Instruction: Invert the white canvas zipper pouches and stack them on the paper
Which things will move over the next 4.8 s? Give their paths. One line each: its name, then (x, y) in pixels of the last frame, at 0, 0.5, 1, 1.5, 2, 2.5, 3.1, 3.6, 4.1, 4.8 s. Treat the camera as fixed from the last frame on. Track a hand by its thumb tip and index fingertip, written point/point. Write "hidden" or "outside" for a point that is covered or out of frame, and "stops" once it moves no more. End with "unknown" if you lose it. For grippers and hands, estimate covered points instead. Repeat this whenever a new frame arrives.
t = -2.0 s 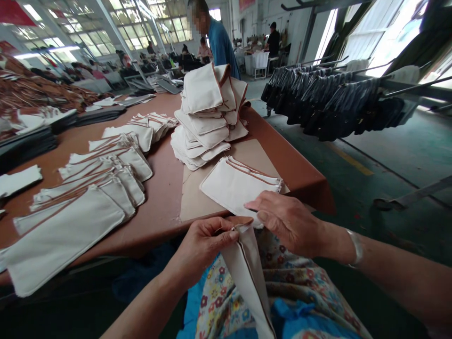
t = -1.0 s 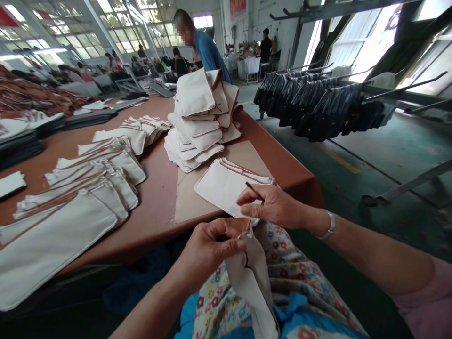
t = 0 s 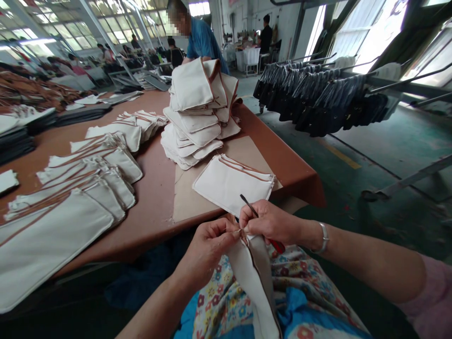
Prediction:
white canvas zipper pouch: (254, 281) (256, 285) (258, 285) (256, 281) (253, 275) (251, 281) (251, 281) (252, 283) (254, 282) (245, 239)
thin red-handled metal tool: (263, 224) (262, 221) (262, 218) (261, 215) (263, 213) (264, 225) hidden hidden (259, 219) (241, 218)
left hand: (243, 232)/(235, 242) (245, 235)/(240, 244) (254, 245)/(241, 250) (252, 255)/(239, 239) (239, 238)/(241, 241) (242, 231)/(246, 244) (250, 233)/(245, 246) (252, 243)/(243, 253) (249, 236)/(242, 247) (238, 259)/(220, 266)
right hand: (246, 231)/(243, 234) (255, 240)/(258, 234) (252, 233)/(262, 231) (253, 244)/(245, 236) (249, 241)/(249, 234) (251, 236)/(250, 240) (256, 247)/(251, 242) (260, 243)/(255, 239) (250, 241)/(256, 242) (233, 252)/(237, 246)

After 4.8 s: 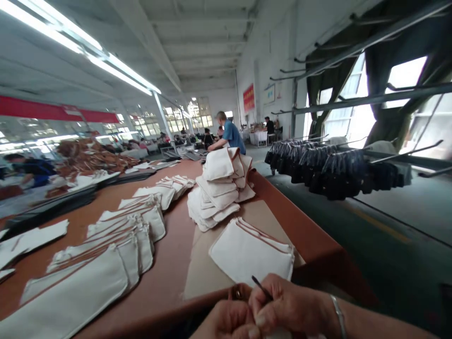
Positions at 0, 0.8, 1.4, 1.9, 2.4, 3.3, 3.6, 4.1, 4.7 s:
white canvas zipper pouch: (272, 333) (172, 227) (218, 161) stops
white canvas zipper pouch: (247, 256) (247, 256) (249, 259) (238, 268) (237, 293) outside outside outside outside
white canvas zipper pouch: hidden hidden hidden (272, 263) (256, 264) (251, 255) stops
thin red-handled metal tool: (265, 292) (276, 234) (280, 214) (256, 228) (249, 232) (246, 287) (252, 306) (255, 304) (254, 299)
right hand: (259, 333)/(263, 331) (202, 189)/(205, 190) (263, 208)/(264, 211) (255, 237)/(254, 234) (249, 241)/(246, 238) (230, 315)/(232, 321) (227, 301)/(236, 313) (233, 313)/(233, 315) (236, 319)/(231, 321)

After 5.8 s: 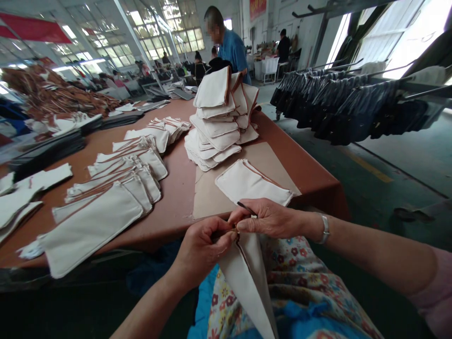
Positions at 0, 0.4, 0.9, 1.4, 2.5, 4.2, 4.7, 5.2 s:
white canvas zipper pouch: (247, 281) (249, 281) (252, 281) (255, 282) (212, 227) (200, 217) (225, 239) (243, 266)
thin red-handled metal tool: (251, 212) (262, 224) (262, 226) (261, 223) hidden (224, 192) (233, 211) (246, 215)
left hand: (238, 235)/(235, 238) (225, 240)/(224, 232) (230, 237)/(230, 238) (228, 243)/(234, 239) (145, 247)/(125, 225) unknown
right hand: (239, 232)/(237, 233) (239, 234)/(237, 237) (237, 231)/(236, 236) (245, 234)/(241, 237) (204, 199)/(202, 202) (203, 250)/(198, 217) (219, 227)/(220, 228) (222, 223)/(230, 225)

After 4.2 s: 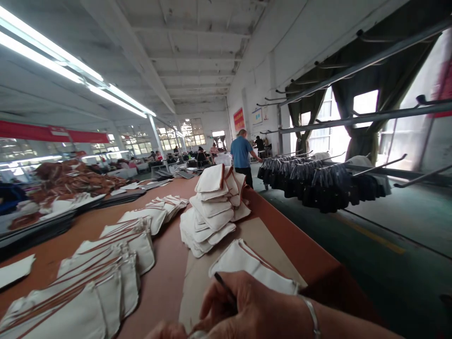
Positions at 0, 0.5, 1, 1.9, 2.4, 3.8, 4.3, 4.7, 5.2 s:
white canvas zipper pouch: (198, 335) outside outside outside outside (209, 183) (215, 186) stops
white canvas zipper pouch: (251, 266) (251, 266) (251, 266) (251, 266) (251, 266) (251, 266) (254, 280) (255, 274) outside
thin red-handled metal tool: (227, 292) (237, 320) (251, 325) outside (269, 338) (237, 195) (295, 251) (262, 247) hidden
right hand: outside/(202, 330) outside outside outside (241, 337)/outside (228, 186)/(230, 190) (277, 240)/(277, 244) (256, 252)/(256, 252) (255, 261)/(250, 262)

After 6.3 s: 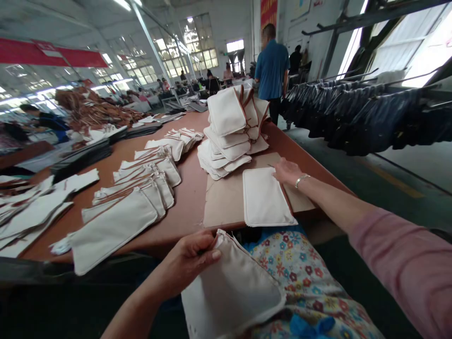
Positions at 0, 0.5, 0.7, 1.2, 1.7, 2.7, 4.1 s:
white canvas zipper pouch: (232, 290) (236, 290) (227, 295) (235, 294) (239, 292) (248, 295) (274, 292)
thin red-handled metal tool: hidden (249, 230) (247, 223) (254, 228) (262, 231) (265, 233) hidden
left hand: (221, 251)/(215, 264) (224, 266)/(231, 267) (220, 258)/(226, 253) (234, 250)/(234, 252) (235, 248)/(234, 252) (246, 247)/(240, 253) (253, 246)/(253, 250)
right hand: (269, 172)/(269, 169) (234, 248)/(226, 243) (234, 250)/(233, 244) (238, 237)/(240, 242) (241, 236)/(238, 238) (241, 243)/(245, 243) (249, 250)/(266, 267)

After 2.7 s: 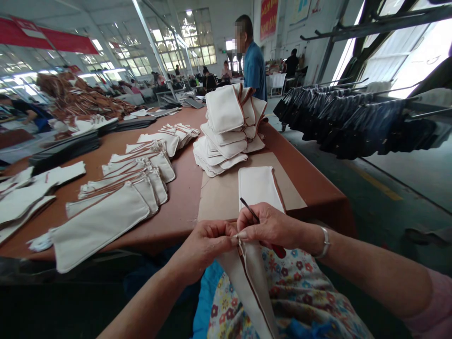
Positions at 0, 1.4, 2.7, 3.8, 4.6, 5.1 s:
white canvas zipper pouch: (247, 282) (270, 279) (270, 279) (263, 284) (271, 285) (273, 279)
thin red-handled metal tool: (262, 227) hidden (266, 216) hidden (271, 222) (286, 221)
left hand: (243, 241)/(237, 247) (250, 240)/(250, 244) (253, 229)/(251, 240) (255, 226)/(257, 243) (260, 236)/(248, 248) (246, 245)/(239, 253)
right hand: (238, 236)/(242, 237) (246, 244)/(262, 261) (255, 227)/(262, 233) (266, 239)/(259, 241) (264, 239)/(269, 242) (267, 228)/(269, 234)

